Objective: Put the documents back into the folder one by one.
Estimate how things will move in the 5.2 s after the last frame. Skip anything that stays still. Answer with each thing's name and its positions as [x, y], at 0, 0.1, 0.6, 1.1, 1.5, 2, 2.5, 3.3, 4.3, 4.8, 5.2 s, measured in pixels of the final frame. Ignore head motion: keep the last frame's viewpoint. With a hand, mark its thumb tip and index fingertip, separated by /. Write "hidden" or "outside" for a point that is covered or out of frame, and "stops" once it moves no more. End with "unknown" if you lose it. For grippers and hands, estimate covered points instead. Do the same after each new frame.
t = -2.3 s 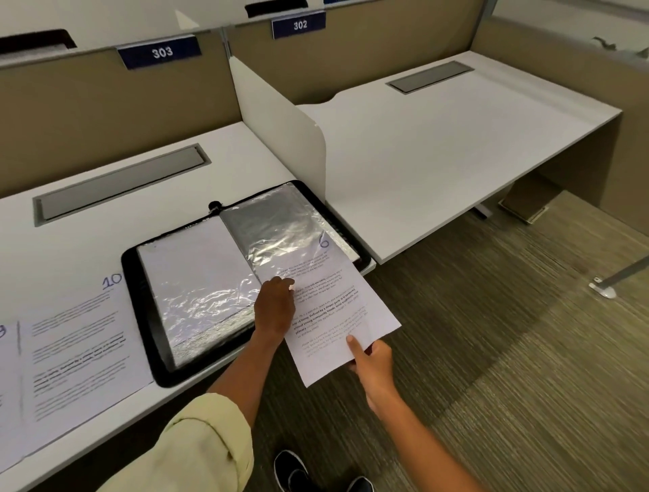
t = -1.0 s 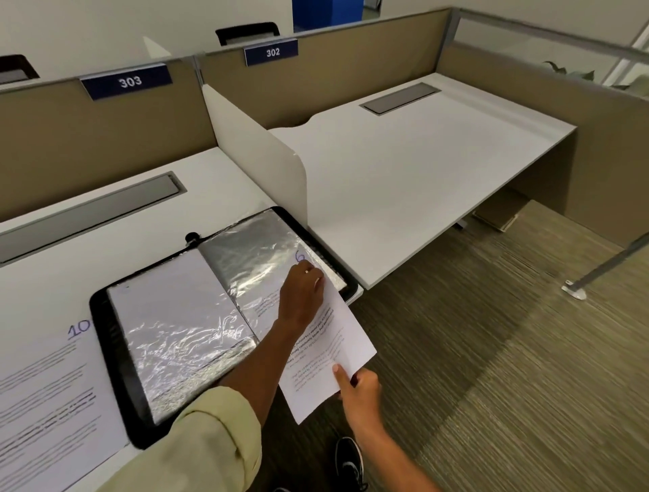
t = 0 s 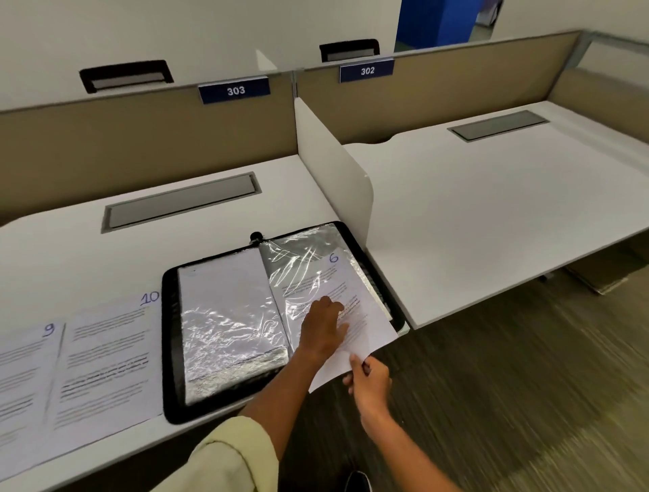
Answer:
printed sheet numbered 6: [333, 314] [333, 316] [317, 289] [314, 279] [313, 279] [301, 269] [245, 285] [231, 297] stops
clear plastic sleeve: [319, 279] [320, 278] [320, 284] [318, 281] [317, 281] [302, 272] [247, 291] [241, 311] [226, 303] stops
left hand: [348, 322]/[342, 308] [345, 320]/[342, 315] [346, 318]/[347, 325] [344, 315]/[348, 317] [347, 313]/[342, 312] [311, 295]/[320, 303] [219, 313]/[232, 334] [140, 406]/[140, 409] outside outside outside
right hand: [355, 356]/[349, 367] [354, 359]/[348, 371] [346, 335]/[340, 332] [347, 319]/[343, 314] [353, 306]/[347, 308] [335, 295]/[327, 296] [233, 365]/[227, 331] [208, 385]/[221, 361] outside outside outside

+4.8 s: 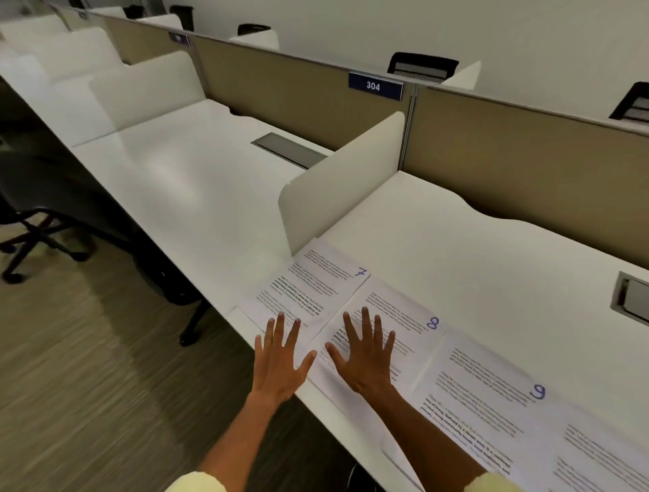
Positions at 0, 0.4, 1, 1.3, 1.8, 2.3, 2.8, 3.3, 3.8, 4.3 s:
printed sheet numbered 7: [302, 294] [302, 294] [302, 294] [302, 294] [303, 293] [327, 311] [380, 452] outside outside outside
left hand: [314, 350]/[294, 319] [300, 321]/[289, 293] [297, 312]/[293, 283] [298, 313]/[294, 284] [297, 312]/[293, 284] [299, 297]/[292, 271] [350, 411]/[355, 405] outside outside outside
right hand: [329, 340]/[350, 321] [312, 315]/[333, 304] [332, 276]/[354, 261] [342, 268]/[362, 258] [320, 280]/[334, 277] [340, 319]/[345, 319] [406, 491]/[420, 486] outside outside outside

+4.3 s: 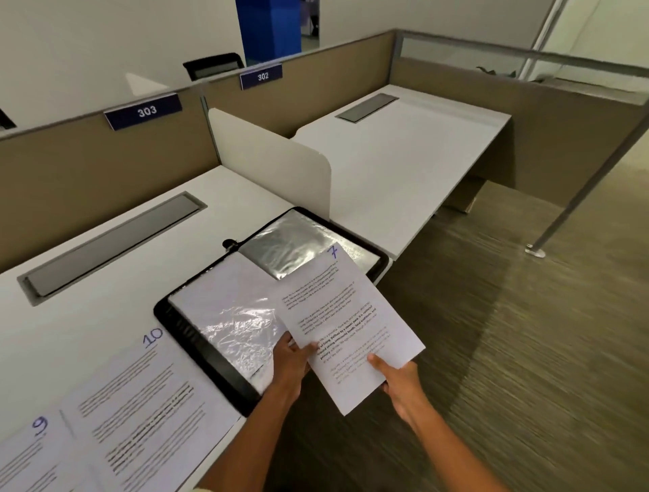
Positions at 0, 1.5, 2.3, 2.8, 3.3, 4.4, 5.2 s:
printed sheet numbered 7: [345, 323] [411, 276] [412, 307] [402, 314] [390, 321] [396, 319] [383, 326]
clear plastic sleeve: [299, 243] [304, 254] [305, 255] [304, 255] [308, 256] [305, 254] [313, 253]
left hand: [319, 346]/[307, 328] [338, 281]/[336, 284] [331, 291]/[336, 290] [330, 292]/[334, 284] [344, 283]/[344, 278] [342, 281]/[341, 281] [352, 259]/[352, 261]
right hand: [369, 360]/[378, 347] [442, 304]/[444, 293] [453, 333]/[459, 322] [448, 334]/[453, 324] [427, 337]/[432, 328] [405, 279]/[391, 277] [387, 288]/[372, 269]

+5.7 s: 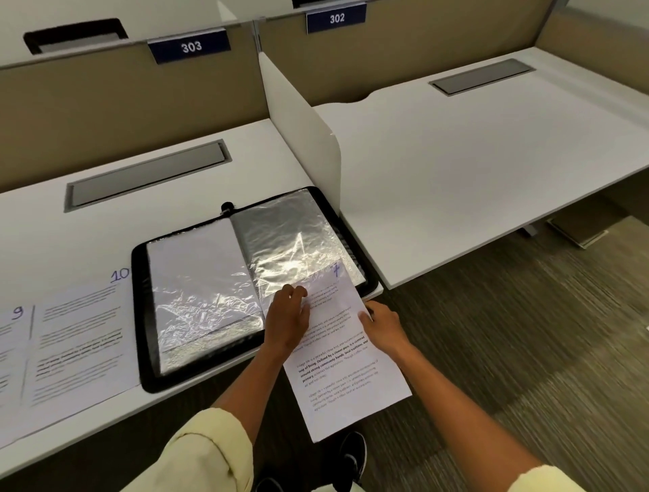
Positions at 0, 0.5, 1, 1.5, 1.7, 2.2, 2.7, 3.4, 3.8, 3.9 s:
printed sheet numbered 7: [335, 350] [334, 348] [334, 346] [338, 335] [332, 325] [319, 306] [312, 292] [297, 267] [292, 251] [292, 249]
right hand: [361, 311]/[354, 310] [375, 351]/[381, 349] [371, 396]/[376, 390] [363, 404]/[362, 401] [359, 391]/[357, 386] [342, 349]/[343, 343] [341, 336]/[340, 334] [326, 306]/[324, 315] [316, 292]/[309, 295] [312, 287]/[308, 292]

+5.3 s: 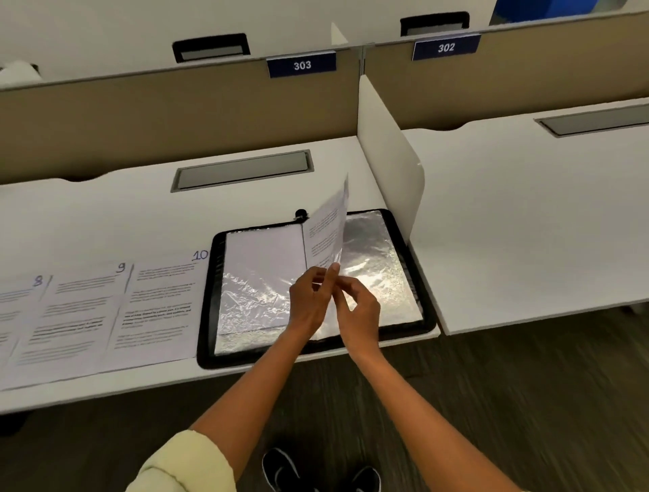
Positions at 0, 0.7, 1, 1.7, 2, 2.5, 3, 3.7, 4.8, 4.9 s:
printed sheet numbered 7: [327, 241] [274, 274] [295, 270] stops
printed sheet numbered 8: [15, 320] [15, 320] [15, 320] [15, 320] [15, 320] [15, 320] [15, 320] outside [26, 350] [38, 357]
clear plastic sleeve: [327, 246] [275, 281] [299, 276] stops
left hand: [334, 265]/[333, 275] [219, 324]/[217, 322] [191, 353]/[190, 347] [36, 370]/[17, 351] outside outside outside outside outside outside
right hand: [334, 287]/[332, 279] [270, 338]/[276, 319] [260, 345]/[271, 333] [82, 356]/[111, 319] [25, 352]/[51, 315] outside/[17, 301] [8, 307]/[24, 278] outside [54, 325]/[66, 320] [65, 331]/[79, 326]

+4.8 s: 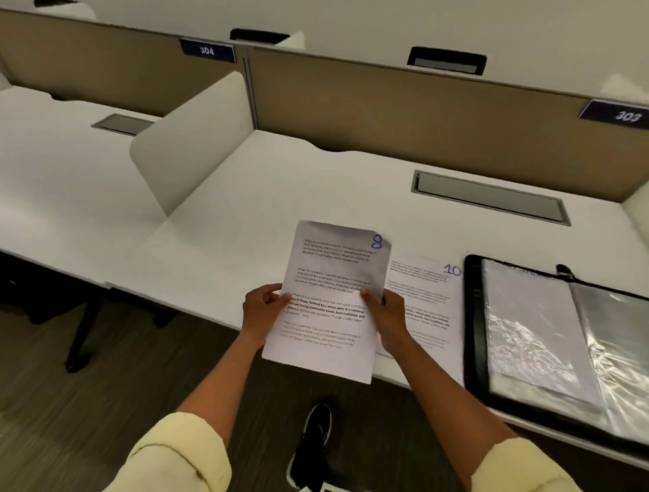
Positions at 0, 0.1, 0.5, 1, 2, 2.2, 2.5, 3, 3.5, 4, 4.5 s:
printed sheet numbered 8: [330, 300] [344, 314] [420, 376] [558, 409] outside outside outside outside outside outside outside
clear plastic sleeve: [619, 355] [619, 355] [619, 355] [619, 355] [619, 355] [619, 355] [647, 356] [648, 357] outside outside outside
left hand: [290, 296]/[283, 287] [303, 314]/[299, 309] [375, 363]/[370, 361] [498, 391]/[491, 389] outside outside outside outside outside outside outside
right hand: [361, 290]/[363, 289] [377, 303]/[378, 301] [462, 373]/[462, 370] [639, 471]/[608, 462] outside outside outside outside outside outside outside

